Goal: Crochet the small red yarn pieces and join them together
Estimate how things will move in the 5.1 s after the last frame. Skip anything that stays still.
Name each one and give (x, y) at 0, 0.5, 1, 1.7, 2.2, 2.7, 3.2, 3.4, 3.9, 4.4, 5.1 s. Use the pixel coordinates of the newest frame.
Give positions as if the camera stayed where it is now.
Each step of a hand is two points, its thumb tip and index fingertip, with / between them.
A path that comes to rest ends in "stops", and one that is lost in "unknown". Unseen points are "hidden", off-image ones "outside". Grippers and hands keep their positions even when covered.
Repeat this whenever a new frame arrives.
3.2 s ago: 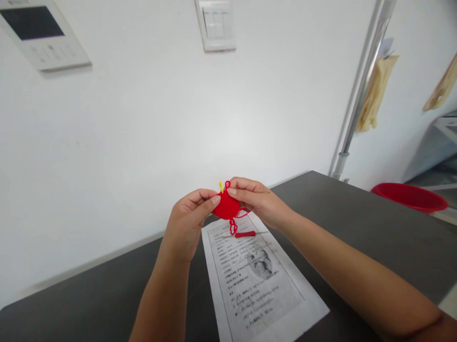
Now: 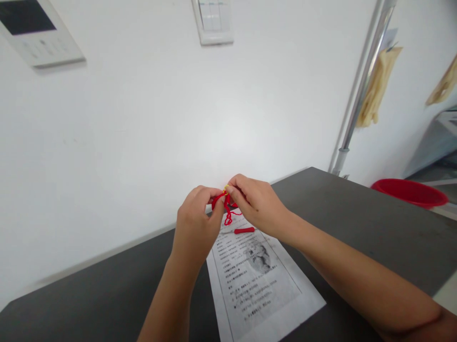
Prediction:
yellow stitch marker: (226, 191) (228, 191) (228, 192) (227, 189) (228, 190) (228, 189) (228, 188) (227, 188) (218, 185) (219, 188) (212, 182)
left hand: (219, 196)/(225, 200) (222, 198)/(228, 203) (224, 197)/(228, 201) (220, 197)/(225, 199) (224, 196)/(228, 199) (221, 198)/(226, 198) (222, 197)/(226, 197) (223, 196)/(225, 196) (220, 194)/(217, 191) (225, 196)/(220, 196) (216, 191)/(211, 207)
right hand: (226, 187)/(228, 197) (230, 191)/(231, 194) (235, 199)/(230, 198) (229, 191)/(230, 199) (232, 191)/(236, 201) (230, 191)/(234, 199) (230, 191)/(234, 197) (229, 187)/(235, 198) (224, 185)/(230, 195) (227, 197)/(232, 204) (222, 203)/(228, 210)

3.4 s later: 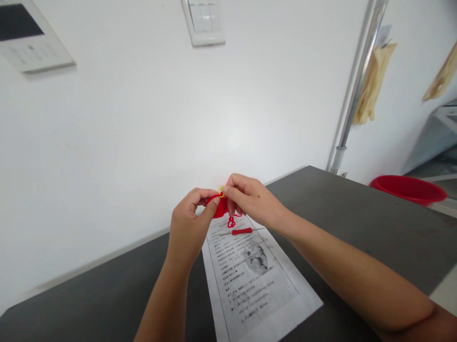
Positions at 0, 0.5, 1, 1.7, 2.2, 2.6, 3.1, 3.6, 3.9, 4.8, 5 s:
small red crocheted circle: (218, 207) (215, 205) (218, 208) (212, 200) (215, 197) (215, 194) (216, 193) (215, 193) (214, 198) (218, 202) (218, 203)
yellow stitch marker: (221, 190) (212, 187) (213, 190) (206, 185) (205, 186) (211, 176) (213, 176) (212, 175) (210, 179) (211, 185) (212, 186)
left hand: (218, 198)/(220, 198) (213, 196)/(211, 193) (219, 198)/(214, 198) (210, 193)/(206, 210) (223, 199)/(221, 207) (216, 195)/(214, 208) (212, 192)/(213, 213) (225, 201)/(225, 207) (208, 190)/(208, 198) (213, 194)/(210, 198) (212, 194)/(208, 199)
right hand: (223, 189)/(229, 200) (218, 188)/(224, 197) (222, 199)/(227, 206) (216, 205)/(222, 212) (218, 188)/(223, 198) (219, 184)/(223, 199) (215, 191)/(219, 204) (218, 185)/(223, 203) (216, 191)/(221, 205) (218, 188)/(224, 199) (217, 189)/(227, 199)

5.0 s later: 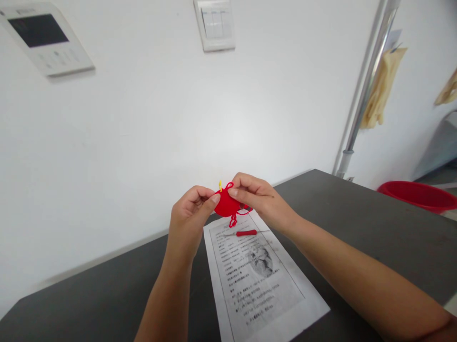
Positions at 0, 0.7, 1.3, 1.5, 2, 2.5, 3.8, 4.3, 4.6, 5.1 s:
small red crocheted circle: (226, 203) (221, 202) (222, 207) (220, 211) (200, 201) (183, 196) (220, 202) (226, 202) stops
yellow stitch marker: (221, 186) (225, 186) (221, 188) (225, 191) (199, 180) (178, 176) (219, 186) (225, 190) (229, 193) (231, 193)
left hand: (221, 194)/(217, 199) (217, 196)/(221, 196) (220, 195)/(216, 195) (223, 196)/(219, 197) (197, 185)/(200, 188) (176, 185)/(182, 181) (219, 190)/(216, 191) (220, 198)/(222, 200) (222, 199)/(226, 200) (224, 198)/(230, 202)
right hand: (227, 190)/(235, 200) (235, 180)/(230, 183) (232, 197)/(224, 194) (226, 202)/(229, 204) (232, 196)/(228, 193) (237, 191)/(235, 191) (224, 194)/(223, 198) (236, 186)/(228, 189) (231, 188)/(233, 197) (231, 189)/(233, 201)

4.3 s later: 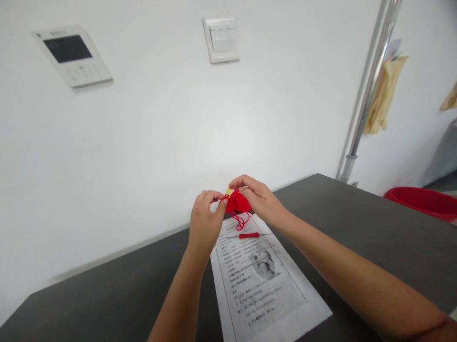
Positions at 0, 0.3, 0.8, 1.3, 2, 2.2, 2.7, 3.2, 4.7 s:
yellow stitch marker: (228, 192) (233, 195) (235, 195) (236, 197) (236, 197) (237, 197) (235, 197) (235, 196) hidden
left hand: (224, 200)/(226, 201) (225, 200)/(230, 202) (228, 199)/(233, 203) (229, 202)/(236, 206) (228, 202)/(233, 207) (228, 201)/(233, 206) (227, 200)/(232, 205) (230, 203)/(234, 207) (227, 199)/(230, 204)
right hand: (239, 188)/(232, 191) (234, 190)/(236, 198) (235, 192)/(236, 202) (239, 199)/(238, 203) (236, 202)/(235, 206) (236, 200)/(236, 206) (236, 196)/(239, 207) (236, 197)/(237, 203) (233, 196)/(235, 205)

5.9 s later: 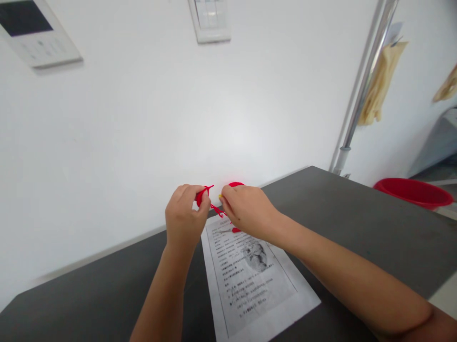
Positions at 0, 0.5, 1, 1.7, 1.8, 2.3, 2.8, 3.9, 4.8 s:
yellow stitch marker: (221, 198) (239, 251) stops
red-handled crochet hook: (237, 230) (238, 230) (239, 230) (234, 181) (234, 173) (223, 186) (225, 184) (238, 170) (234, 173)
left hand: (204, 192)/(210, 196) (206, 190)/(205, 190) (204, 188)/(204, 189) (191, 186)/(191, 186) (194, 185)/(194, 186) (199, 185)/(198, 186) (198, 186)/(197, 186) (197, 185)/(197, 186) (202, 184)/(203, 183)
right hand: (223, 198)/(226, 202) (249, 246)/(250, 250) (240, 231)/(244, 226) (237, 184)/(237, 186) (233, 175)/(237, 177) (222, 189)/(224, 186) (226, 181)/(223, 181) (238, 163)/(244, 168) (236, 166)/(238, 174)

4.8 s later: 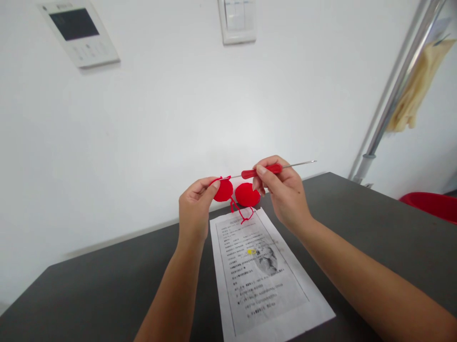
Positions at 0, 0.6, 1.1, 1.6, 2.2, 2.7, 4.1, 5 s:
small red crocheted circle: (224, 190) (223, 191) (224, 191) (227, 192) (233, 192) (235, 187) (257, 198) (259, 207)
red-handled crochet hook: (261, 171) (255, 193) (250, 203) (248, 207) (265, 191) (267, 181) (276, 174) (269, 175)
left hand: (220, 181)/(220, 180) (219, 182)/(220, 179) (221, 184)/(222, 183) (223, 184)/(222, 186) (228, 183)/(229, 185) (232, 187)/(232, 185) (240, 195)/(238, 192) (238, 198)/(241, 197)
right hand: (257, 165)/(257, 174) (245, 196)/(236, 200) (241, 203)/(235, 210) (239, 204)/(234, 208) (237, 182)/(239, 182) (249, 168)/(242, 182) (245, 166)/(241, 191) (236, 173)/(247, 201)

